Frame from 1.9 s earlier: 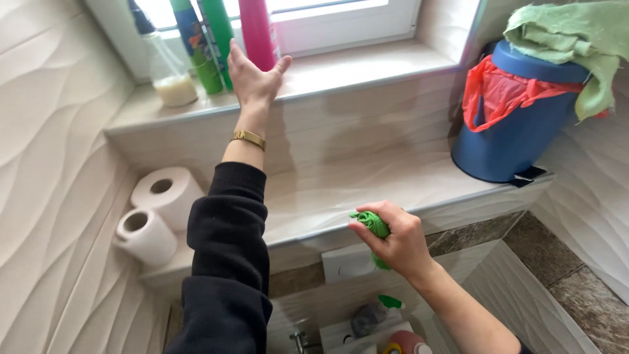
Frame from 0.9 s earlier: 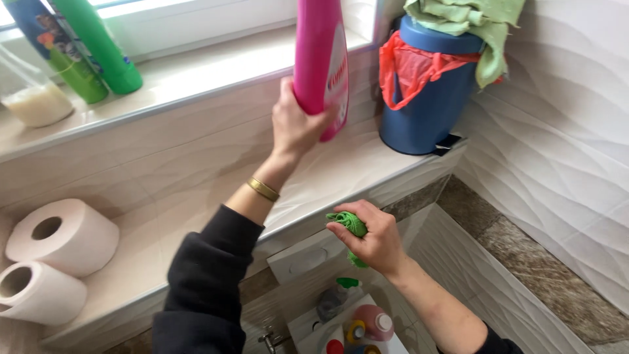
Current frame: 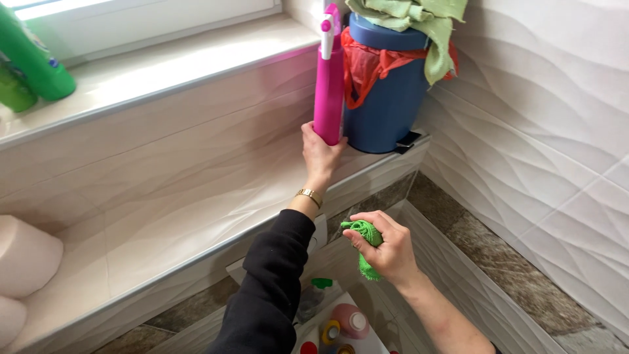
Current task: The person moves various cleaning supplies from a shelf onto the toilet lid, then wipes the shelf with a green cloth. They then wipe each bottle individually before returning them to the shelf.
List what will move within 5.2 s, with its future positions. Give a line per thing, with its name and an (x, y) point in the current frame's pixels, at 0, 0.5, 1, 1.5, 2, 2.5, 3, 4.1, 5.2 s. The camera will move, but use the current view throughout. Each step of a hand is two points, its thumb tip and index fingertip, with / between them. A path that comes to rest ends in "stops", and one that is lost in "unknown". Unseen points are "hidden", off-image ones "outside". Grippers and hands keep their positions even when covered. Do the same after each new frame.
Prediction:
green cleaner bottle with red collar: (27, 54) (27, 54) (27, 54) (7, 3) (63, 11) (244, 77) (280, 100) (274, 105) (274, 105)
blue and green kids' shampoo bottle: (10, 87) (10, 87) (10, 87) (10, 87) (10, 87) (10, 87) (10, 87) (10, 87) outside
bright green cloth: (366, 240) (288, 231) (211, 224) (205, 210) (233, 214) (292, 226) (327, 236) (209, 232) (160, 185)
left hand: (345, 141)/(314, 123) (255, 135)/(198, 97) (57, 50)/outside (75, 49)/outside (107, 31)/(52, 12) (280, 137)/(253, 118) (304, 149)/(275, 132) (156, 150)/(163, 148) outside
right hand: (345, 230)/(349, 219) (267, 228)/(269, 214) (190, 225)/(196, 211) (185, 210)/(193, 197) (214, 213)/(221, 201) (273, 219)/(277, 208) (310, 227)/(313, 217) (192, 224)/(194, 207) (141, 177)/(148, 164)

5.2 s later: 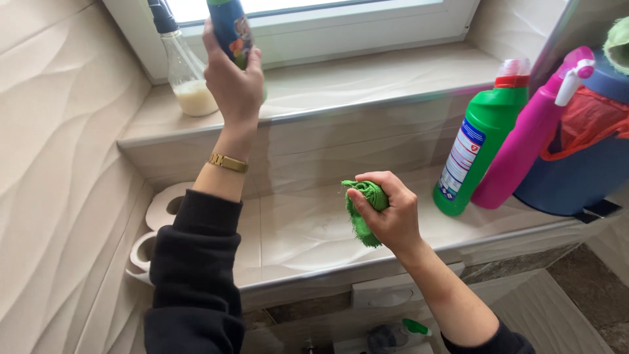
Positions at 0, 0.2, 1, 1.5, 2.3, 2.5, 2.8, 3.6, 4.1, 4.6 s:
blue and green kids' shampoo bottle: (234, 37) (275, 50) (415, 165) (424, 168) stops
clear spray bottle with black and yellow trigger: (184, 67) (184, 67) (184, 67) (184, 67) (184, 67) (184, 67) (195, 71) (458, 201) (451, 201) (450, 201)
bright green cloth: (367, 205) (378, 217) (504, 285) (477, 280) (365, 260) (365, 250) (371, 248) (517, 318) (519, 331) (417, 284)
left hand: (256, 51)/(212, 20) (297, 62)/(249, 21) (424, 179)/(407, 166) (436, 186)/(409, 160) (232, 92)/(157, 71) (213, 77)/(128, 66) (223, 80)/(179, 67) (464, 249)/(435, 202) (460, 247)/(426, 195) (401, 263)/(407, 264)
right hand: (352, 192)/(359, 181) (362, 202)/(371, 189) (491, 259)/(504, 251) (459, 256)/(470, 247) (347, 248)/(353, 232) (349, 239)/(355, 225) (355, 237)/(362, 224) (510, 293)/(525, 287) (512, 306)/(526, 297) (409, 315)/(429, 294)

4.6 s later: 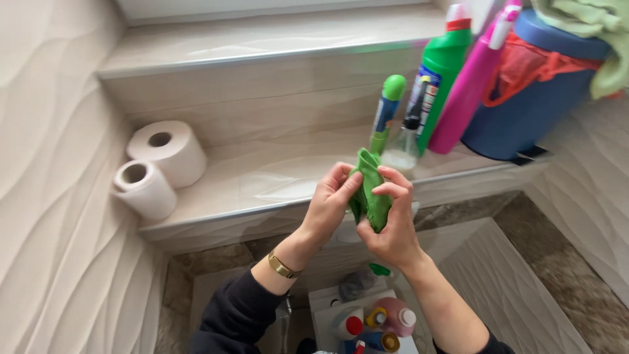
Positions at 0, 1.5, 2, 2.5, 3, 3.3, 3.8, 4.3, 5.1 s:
bright green cloth: (371, 190) (288, 32) (407, 19) (441, 35) (344, 50) (249, 63) (251, 57) (267, 54) (200, 65)
left hand: (359, 176)/(364, 178) (319, 9)/(313, 12) (432, 5)/(428, 10) (455, 35)/(465, 42) (334, 60)/(352, 63) (241, 72)/(255, 68) (265, 61)/(268, 47) (255, 42)/(261, 48) (172, 49)/(164, 51)
right hand: (363, 214)/(377, 190) (321, 156)/(328, 138) (352, 169)/(346, 162) (344, 148)/(351, 142) (333, 157)/(339, 151) (327, 176)/(332, 169) (348, 188)/(353, 181) (240, 29)/(250, 45) (145, 19)/(175, 40)

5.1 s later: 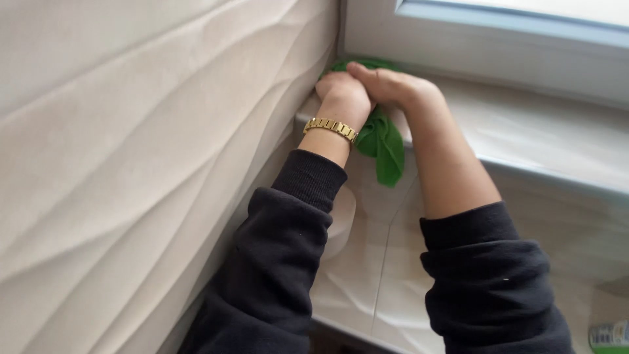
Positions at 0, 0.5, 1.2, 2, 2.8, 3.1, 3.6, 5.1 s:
blue and green kids' shampoo bottle: outside outside outside outside outside (601, 273) (485, 336) outside
bright green cloth: (375, 113) (366, 99) (547, 135) (558, 197) (512, 340) (518, 332) (491, 346) outside
left hand: (354, 87)/(346, 84) (349, 105)/(343, 101) (518, 141)/(514, 136) (549, 202)/(537, 199) outside (608, 287)/(610, 258) (475, 274)/(488, 283) outside
right hand: (345, 58)/(363, 80) (349, 97)/(352, 104) (529, 142)/(524, 130) (519, 225)/(581, 197) (517, 333)/(549, 317) (505, 340)/(557, 329) (493, 326)/(521, 273) outside

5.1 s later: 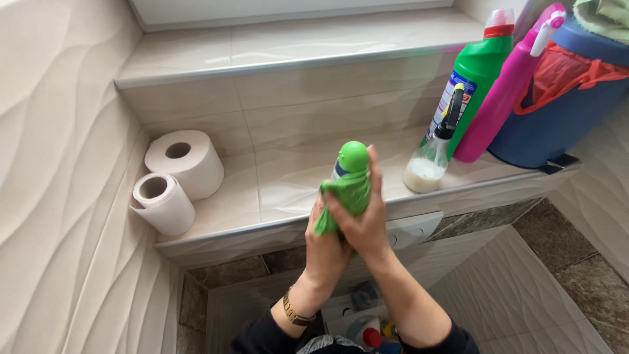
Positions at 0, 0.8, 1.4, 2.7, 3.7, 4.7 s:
blue and green kids' shampoo bottle: (347, 182) (311, 182) (329, 139) outside outside outside
bright green cloth: (344, 200) (343, 237) (342, 199) (320, 153) (322, 160) (423, 192)
left hand: (356, 223)/(330, 184) (313, 188)/(317, 173) (345, 167)/(317, 143) (212, 28)/outside (212, 22)/(164, 5) (418, 176)/(412, 133)
right hand: (330, 191)/(376, 147) (332, 212)/(337, 213) (347, 160)/(338, 182) (308, 135)/(310, 139) (311, 141)/(313, 144) (422, 165)/(422, 174)

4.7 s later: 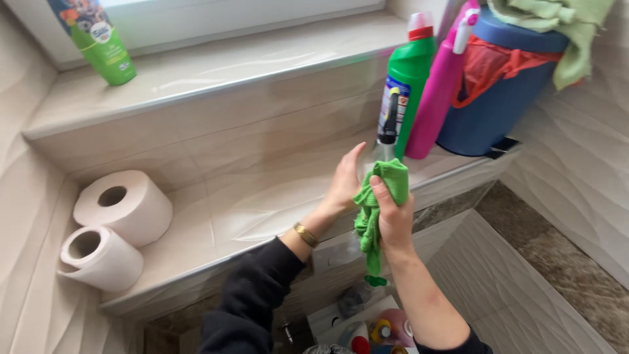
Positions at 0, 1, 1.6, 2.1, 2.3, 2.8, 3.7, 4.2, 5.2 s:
clear spray bottle with black and yellow trigger: (387, 148) (300, 196) (285, 192) (264, 188) (251, 186) (131, 30) (147, 29) (142, 25) (130, 26)
bright green cloth: (379, 202) (358, 194) (302, 232) (295, 243) (304, 214) (280, 180) (268, 172) (270, 176) (284, 175)
left hand: (376, 183)/(364, 141) (310, 216)/(287, 183) (295, 210)/(271, 184) (299, 224)/(254, 187) (297, 220)/(250, 189) (187, 75)/(105, 34) (173, 63)/(123, 32) (174, 60)/(119, 32) (159, 52)/(92, 26)
right hand: (374, 176)/(375, 184) (341, 200)/(348, 180) (284, 230)/(284, 220) (310, 194)/(285, 199) (309, 190)/(296, 197) (283, 164)/(279, 166) (265, 146)/(268, 156) (270, 157)/(269, 155) (287, 157)/(285, 160)

